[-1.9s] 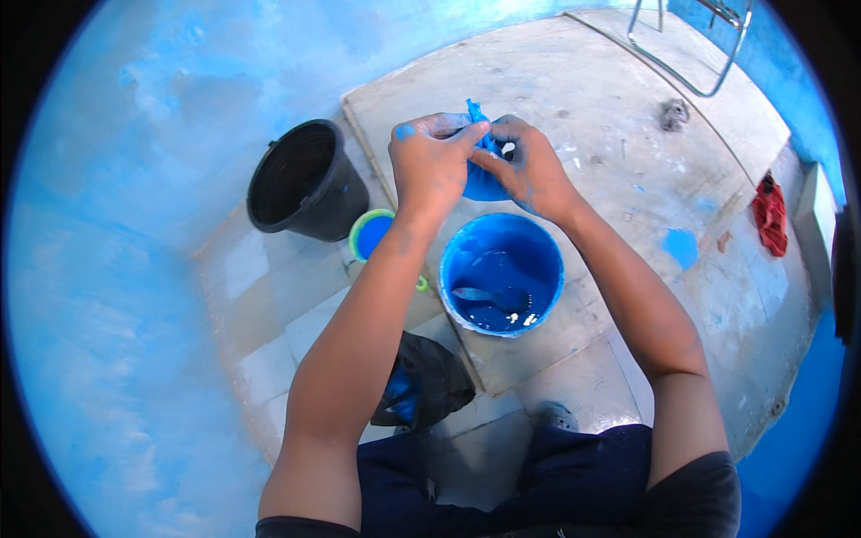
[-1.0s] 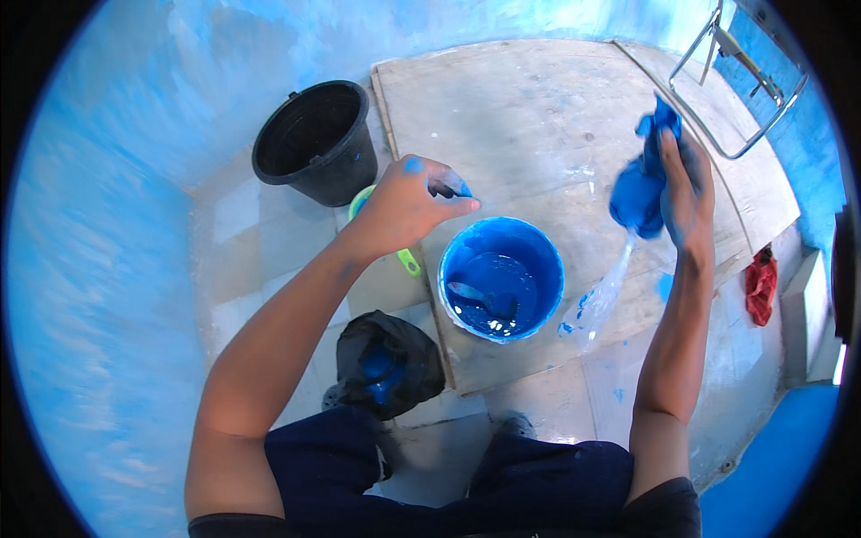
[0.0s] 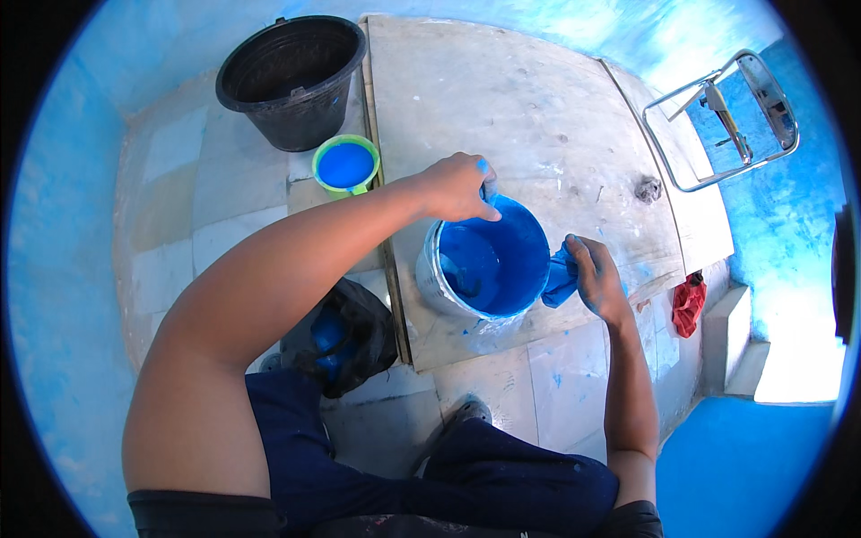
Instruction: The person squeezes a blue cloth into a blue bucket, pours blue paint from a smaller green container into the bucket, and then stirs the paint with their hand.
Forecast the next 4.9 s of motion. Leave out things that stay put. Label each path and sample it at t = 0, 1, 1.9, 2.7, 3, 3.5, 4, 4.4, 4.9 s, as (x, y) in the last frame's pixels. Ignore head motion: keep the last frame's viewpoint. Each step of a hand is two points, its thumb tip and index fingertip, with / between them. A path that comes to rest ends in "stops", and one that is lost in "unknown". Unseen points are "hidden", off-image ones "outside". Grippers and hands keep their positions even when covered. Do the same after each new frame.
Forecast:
blue paint-filled plastic bag: (560, 278) (558, 265) (566, 273) (380, 79) (345, 117) (355, 129) (339, 126) (352, 134) (351, 135)
white and blue paint bucket: (484, 261) (485, 262) (468, 278) stops
left hand: (494, 218)/(483, 201) (498, 220)/(483, 201) (454, 184)/(437, 163) (337, 175)/(323, 191) (334, 182)/(327, 203) (334, 180)/(317, 177) (339, 177)/(319, 175) (346, 182)/(324, 171) (347, 171)/(323, 167)
right hand: (570, 241)/(565, 247) (547, 253)/(551, 258) (567, 244)/(570, 247) (413, 54)/(417, 66) (367, 95)/(368, 105) (399, 133)/(395, 129) (364, 107)/(362, 109) (404, 141)/(402, 137) (391, 146)/(384, 147)

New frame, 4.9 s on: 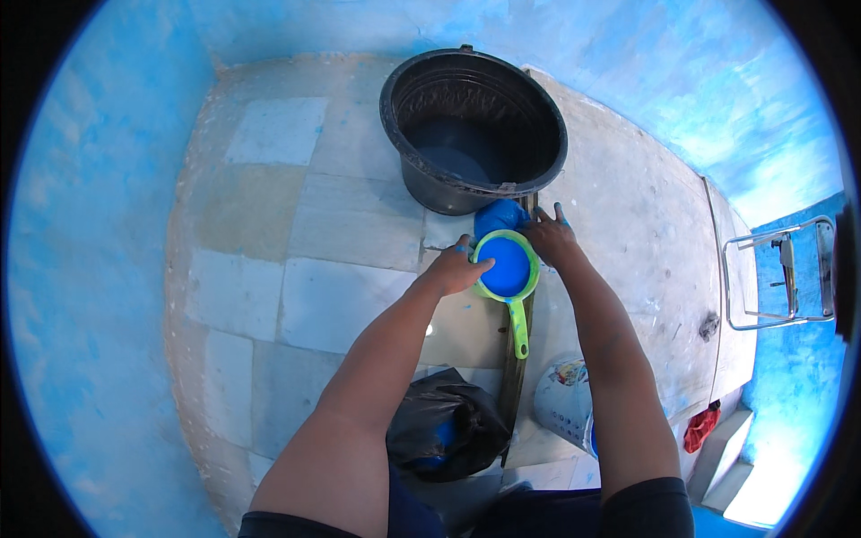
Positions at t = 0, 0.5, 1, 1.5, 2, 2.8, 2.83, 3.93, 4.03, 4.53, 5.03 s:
white and blue paint bucket: (566, 401) (566, 401) (566, 401) (566, 401) (566, 401) (566, 401) (566, 401) (583, 380) (574, 374) (390, 298) (368, 331)
green plastic scoop with handle: (504, 266) (504, 266) (500, 274) (554, 300) (705, 388) (692, 393) (692, 393) (689, 376) (683, 373) (576, 315) (476, 282)
left hand: (495, 264)/(458, 237) (491, 249)/(471, 232) (478, 249)/(471, 243) (522, 225)/(506, 239) (601, 353)/(604, 329) (588, 390)/(602, 372) (587, 390)/(601, 371) (573, 378)/(557, 371) (560, 373)/(545, 365) (341, 326)/(338, 305) (311, 365)/(302, 328)
right hand: (530, 239)/(519, 233) (530, 288)/(546, 281) (513, 300)/(511, 329) (574, 326)/(564, 355) (697, 400)/(677, 420) (686, 413)/(674, 418) (686, 414)/(674, 419) (683, 394)/(664, 405) (679, 389)/(660, 402) (594, 334)/(585, 353) (493, 305)/(500, 318)

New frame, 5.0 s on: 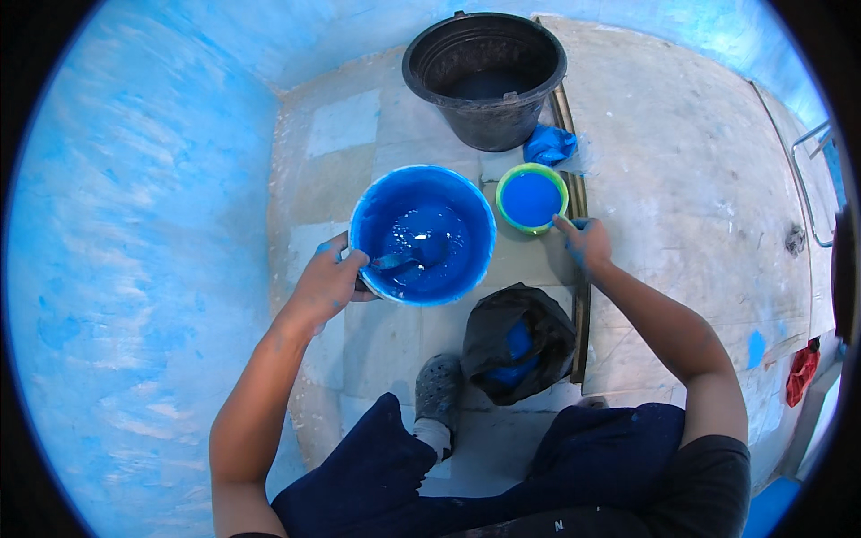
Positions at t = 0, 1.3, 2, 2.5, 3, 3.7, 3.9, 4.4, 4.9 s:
white and blue paint bucket: (422, 235) (661, 300) (661, 288) (663, 286) (664, 284) (659, 288) (667, 296) (679, 270) (682, 265)
paint-covered brush: (402, 258) (681, 286) (635, 305) (646, 281) (654, 271) (647, 269) (645, 268) (664, 254) (674, 238)
left hand: (366, 254)/(365, 237) (622, 288)/(616, 269) (602, 285)/(602, 271) (604, 279)/(613, 265) (608, 274)/(611, 264) (612, 272)/(613, 253) (621, 266)/(621, 240) (640, 241)/(643, 204) (644, 235)/(650, 196)
right hand: (553, 220)/(567, 237) (670, 293)/(674, 283) (635, 302)/(641, 297) (639, 289)/(645, 287) (642, 278)/(649, 275) (644, 294)/(650, 290) (644, 283)/(649, 277) (656, 261)/(657, 260) (660, 242)/(662, 247)

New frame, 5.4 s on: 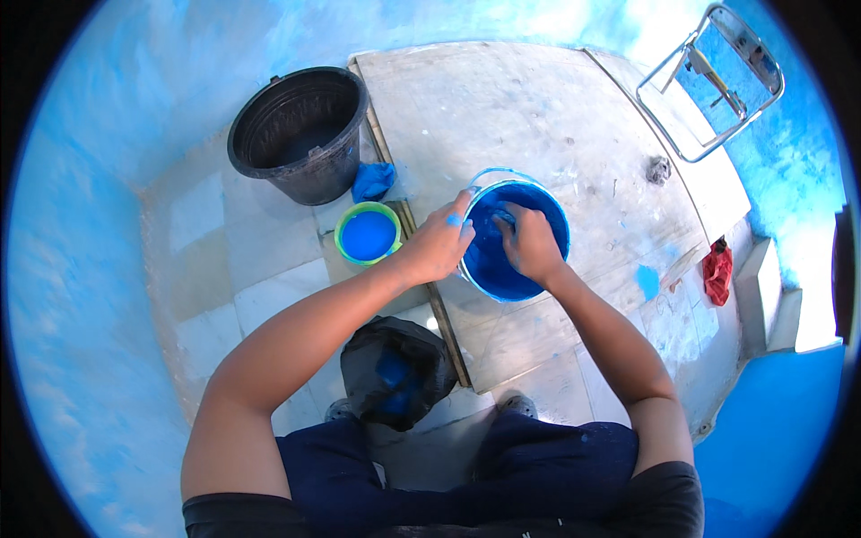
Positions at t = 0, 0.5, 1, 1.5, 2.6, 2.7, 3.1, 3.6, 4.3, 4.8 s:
paint-covered brush: (500, 217) (511, 225) (505, 234) (498, 243) (508, 226) hidden hidden hidden (501, 222) (503, 222)
left hand: (474, 227)/(470, 196) (470, 229)/(466, 191) (471, 227)/(465, 189) (478, 230)/(472, 191) (468, 221)/(461, 193) (467, 220)/(461, 193) (465, 221)/(458, 195) (465, 229)/(461, 198) (454, 234)/(450, 200) (453, 244)/(445, 205)
right hand: (502, 227)/(505, 226) (507, 227)/(512, 232) (504, 243)/(510, 239) (501, 240)/(505, 241) (506, 234)/(508, 230) (501, 251)/(506, 247) (496, 237)/(505, 236) (493, 244)/(494, 242) (499, 235)/(502, 236) (499, 240)/(502, 235)

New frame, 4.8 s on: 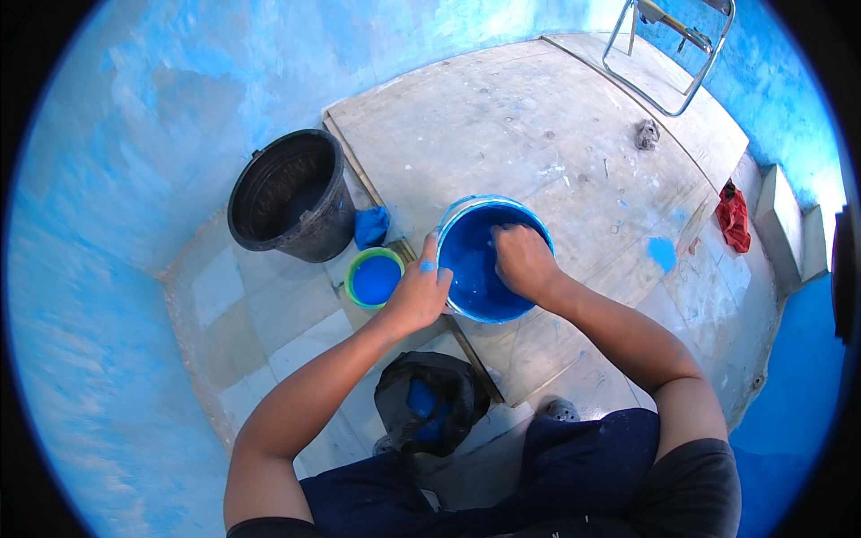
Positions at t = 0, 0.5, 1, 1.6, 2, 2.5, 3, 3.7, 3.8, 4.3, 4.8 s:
white and blue paint bucket: (494, 260) (499, 259) (501, 261) (502, 260) (502, 260) (504, 258) (506, 261) (511, 266) (507, 266) (510, 265) (519, 260)
paint-covered brush: (494, 238) (489, 244) (496, 247) (489, 264) (485, 258) (490, 258) (484, 271) (501, 235) (500, 238) (513, 244) (520, 239)
left hand: (448, 272)/(434, 237) (453, 265)/(439, 231) (456, 265)/(445, 232) (455, 267)/(445, 234) (452, 263)/(444, 224) (454, 262)/(447, 225) (457, 267)/(447, 229) (464, 273)/(454, 233) (462, 273)/(452, 233) (465, 271)/(453, 232) (475, 261)/(464, 226)
right hand: (494, 256)/(496, 250) (492, 262)/(492, 256) (500, 264)/(497, 258) (496, 277)/(492, 270) (492, 264)/(488, 259) (498, 271)/(492, 265) (494, 280)/(490, 278) (503, 249)/(503, 246) (503, 261)/(505, 260) (516, 263)/(513, 259) (518, 248)/(517, 240)

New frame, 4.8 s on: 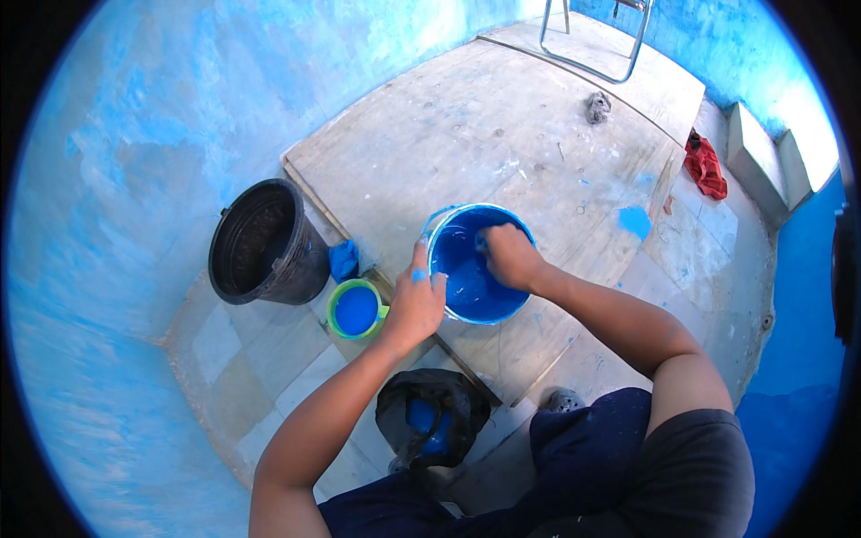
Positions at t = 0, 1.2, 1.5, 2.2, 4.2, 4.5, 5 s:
white and blue paint bucket: (480, 264) (470, 271) (469, 275) (476, 270) (478, 268) (483, 270) (458, 252)
paint-covered brush: (482, 242) (464, 284) (457, 260) (471, 246) (464, 246) (470, 244) (462, 242)
left hand: (437, 275)/(421, 243) (437, 305)/(403, 276) (436, 309)/(413, 277) (449, 300)/(416, 264) (439, 293)/(413, 256) (441, 300)/(433, 287) (428, 280)/(408, 267)
right hand: (481, 252)/(479, 244) (469, 283)/(468, 277) (464, 246)/(469, 243) (465, 257)/(465, 244) (471, 257)/(472, 258) (470, 251)/(468, 243) (470, 249)/(470, 240)

